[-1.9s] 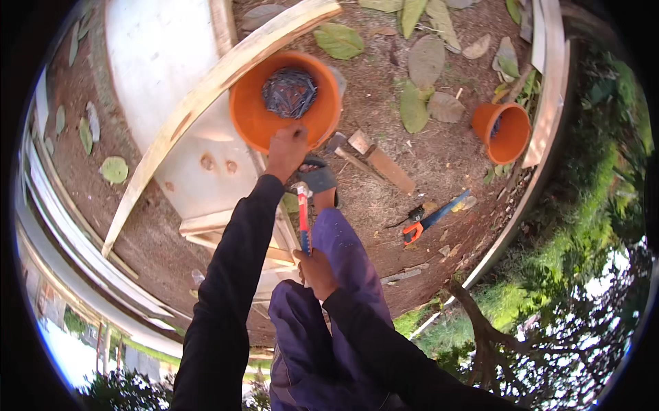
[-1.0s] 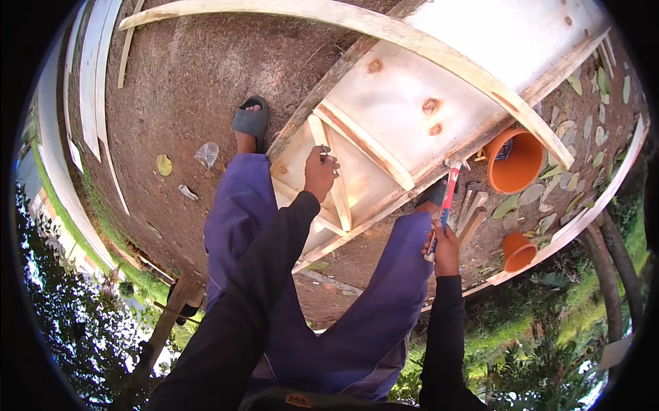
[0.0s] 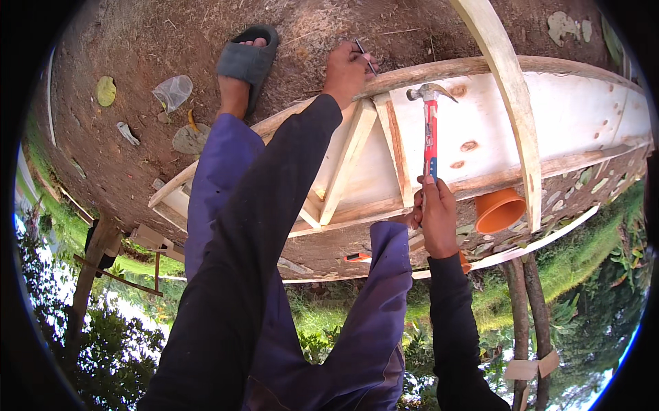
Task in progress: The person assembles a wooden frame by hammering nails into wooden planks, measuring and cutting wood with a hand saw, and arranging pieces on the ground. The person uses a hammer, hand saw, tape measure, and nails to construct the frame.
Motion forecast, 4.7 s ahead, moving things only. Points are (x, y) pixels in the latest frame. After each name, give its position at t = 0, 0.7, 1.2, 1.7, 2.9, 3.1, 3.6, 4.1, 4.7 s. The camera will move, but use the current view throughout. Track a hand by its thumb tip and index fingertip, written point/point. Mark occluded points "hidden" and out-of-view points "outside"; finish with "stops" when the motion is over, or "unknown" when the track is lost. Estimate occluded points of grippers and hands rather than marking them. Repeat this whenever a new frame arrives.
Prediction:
claw hammer with red and blue handle: (430, 134) (377, 23) (364, 2) outside outside (377, 32) (351, 43) (422, 43) (364, 1)
left hand: (368, 57)/(369, 55) (375, 61)/(381, 65) (373, 59)/(380, 66) (373, 60)/(380, 69) (361, 81)/(360, 71) (331, 119)/(325, 89) (328, 117)/(329, 101) (326, 122)/(331, 99) (327, 122)/(331, 101)
right hand: (430, 178)/(416, 185) (404, 36)/(436, 55) (388, 10)/(424, 30) outside/(417, 12) outside (401, 51)/(430, 68) (367, 68)/(409, 80) (420, 70)/(418, 100) (392, 32)/(425, 46)

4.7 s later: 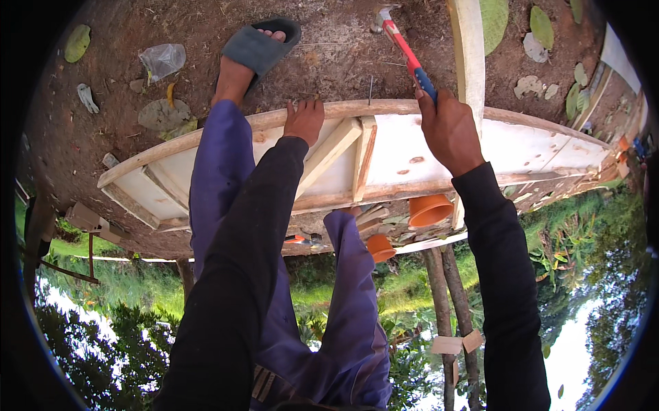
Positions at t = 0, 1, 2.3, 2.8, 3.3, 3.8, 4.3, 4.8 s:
claw hammer with red and blue handle: (408, 55) (432, 27) (430, 51) (411, 70) (413, 95) (410, 126) (387, 177) (435, 61)
left hand: (309, 122)/(316, 103) (308, 121)/(314, 102) (318, 132)/(314, 105) (366, 134)/(336, 103) (366, 132)/(335, 103) (368, 131)/(340, 104) stops
right hand: (421, 94)/(435, 107) (430, 56)/(445, 80) (433, 90)/(443, 110) (415, 103)/(425, 122) (415, 133)/(426, 148) (415, 165)/(421, 177) (393, 201)/(390, 219) (430, 97)/(437, 115)

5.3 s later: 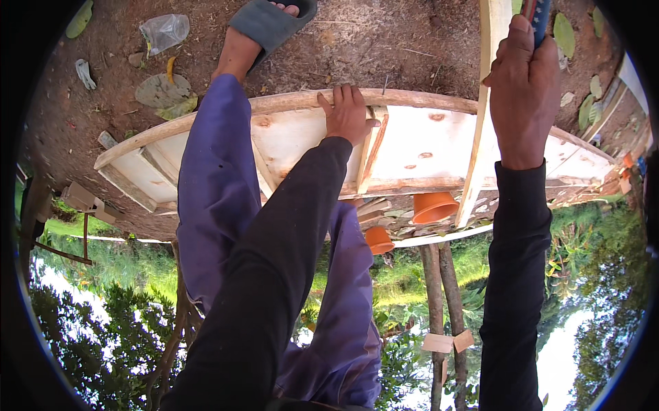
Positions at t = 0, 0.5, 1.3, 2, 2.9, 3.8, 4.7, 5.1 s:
claw hammer with red and blue handle: (537, 14) (567, 30) (492, 27) (407, 111) (398, 121) (412, 114) (392, 210) (365, 243)
short wooden batten: (360, 139) (360, 139) (360, 139) (360, 139) (360, 139) (351, 162) (366, 187) (386, 242)
left hand: (377, 121)/(354, 88) (375, 120)/(352, 89) (374, 123)/(349, 88) (354, 126)/(340, 86) (341, 163)/(338, 136) (336, 159)/(325, 135) (341, 135)/(324, 125) (359, 202)/(356, 187)
right hand: (516, 21)/(512, 49) (529, 35)/(524, 59) (486, 65)/(488, 90) (415, 154)/(429, 157) (409, 158)/(423, 161) (409, 159)/(420, 166) (381, 238)/(375, 239) (351, 255)/(343, 258)

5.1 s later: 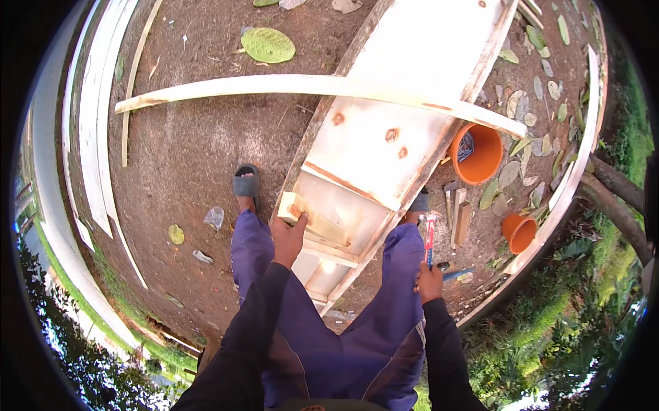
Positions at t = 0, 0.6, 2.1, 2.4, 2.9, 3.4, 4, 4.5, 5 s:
claw hammer with red and blue handle: (429, 241) (477, 224) hidden hidden hidden hidden hidden hidden hidden
short wooden batten: (312, 221) (226, 291) outside (407, 383) (446, 330) (426, 347) (440, 338) (421, 346) (421, 337)
left hand: (306, 215)/(296, 209) (238, 320)/(195, 305) outside (398, 384)/(394, 376) (446, 332)/(441, 324) (413, 348)/(412, 341) (437, 336)/(432, 330) (412, 345)/(410, 337) (421, 336)/(415, 331)
right hand: (422, 261)/(419, 270) (466, 198)/(461, 203) (521, 252)/(535, 229) (529, 245)/(539, 228) (524, 246)/(527, 236) (525, 242)/(525, 233) (532, 252)/(537, 236) (533, 252)/(539, 239) (522, 259)/(526, 249)

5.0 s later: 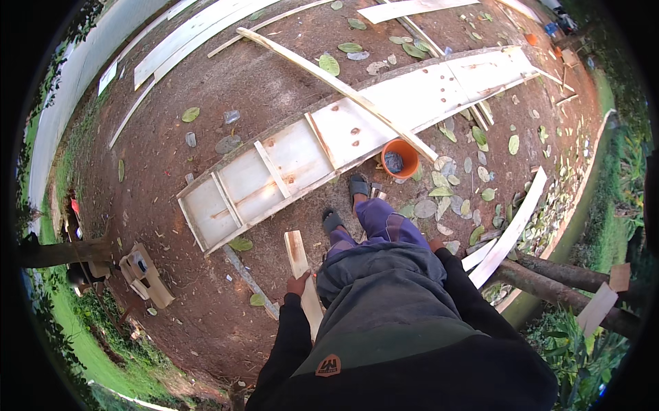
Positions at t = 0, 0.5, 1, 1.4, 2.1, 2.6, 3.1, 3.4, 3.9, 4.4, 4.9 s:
claw hammer with red and blue handle: hidden hidden hidden (448, 219) (453, 187) (466, 181) (460, 176) (458, 183) (454, 192) (450, 197) (461, 207)
short wooden batten: (304, 283) (282, 269) (300, 265) (309, 270) (391, 209) (398, 207) (403, 207) (394, 197) (355, 229) (344, 238) (394, 251)
orange bucket of nails: (399, 158) (399, 158) (399, 158) (399, 158) (399, 158) (399, 158) (397, 164) (395, 170) (359, 195) (333, 201) (333, 201)
left hand: (306, 270)/(299, 277) (289, 255)/(284, 259) (309, 252)/(300, 257) (315, 250)/(304, 258) (406, 200)/(395, 203) (415, 202)/(414, 188) (422, 194)/(415, 187) (415, 188)/(409, 184) (375, 217)/(365, 211) (365, 238)/(359, 231) (405, 232)/(391, 234)
right hand: (417, 243)/(423, 245) (413, 250)/(416, 252) (432, 250)/(430, 252) (442, 226)/(441, 227) (452, 205)/(454, 207) (466, 193)/(466, 196) (462, 189)/(463, 193) (460, 194)/(461, 199) (455, 205)/(456, 210) (453, 211)/(456, 214) (475, 215)/(479, 211)

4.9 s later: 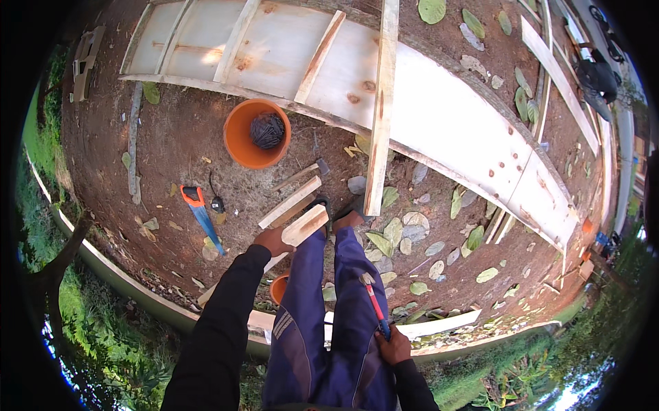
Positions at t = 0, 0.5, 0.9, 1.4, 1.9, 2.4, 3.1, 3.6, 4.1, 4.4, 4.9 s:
claw hammer with red and blue handle: (376, 306) (430, 296) (481, 206) (446, 118) (439, 118) stops
short wooden batten: (268, 252) (288, 239) (326, 163) (340, 75) (341, 75) (341, 75) (337, 78) (375, 73) (372, 75) (367, 77) (366, 78)
long wooden beam: (387, 67) (387, 67) (387, 67) (387, 67) (387, 67) (393, 75) (357, 99) (336, 115) (332, 110) (332, 97) (334, 81)
left hand: (294, 250)/(282, 232) (304, 219)/(294, 217) (337, 139)/(324, 128) (350, 66)/(330, 48) (340, 111)/(318, 97) (367, 181)/(362, 181) (314, 186)/(304, 183) (303, 177)/(298, 175) (301, 173)/(295, 172) (295, 174)/(290, 173) (293, 176)/(285, 174)
right hand: (377, 332)/(387, 329) (431, 335)/(437, 333) (486, 236)/(486, 238) (450, 138)/(455, 134) (404, 120)/(407, 111) (387, 118)/(378, 120) (333, 87)/(342, 71) (377, 81)/(376, 67) (371, 84)/(373, 71) (365, 85)/(371, 71) (363, 89)/(371, 72)

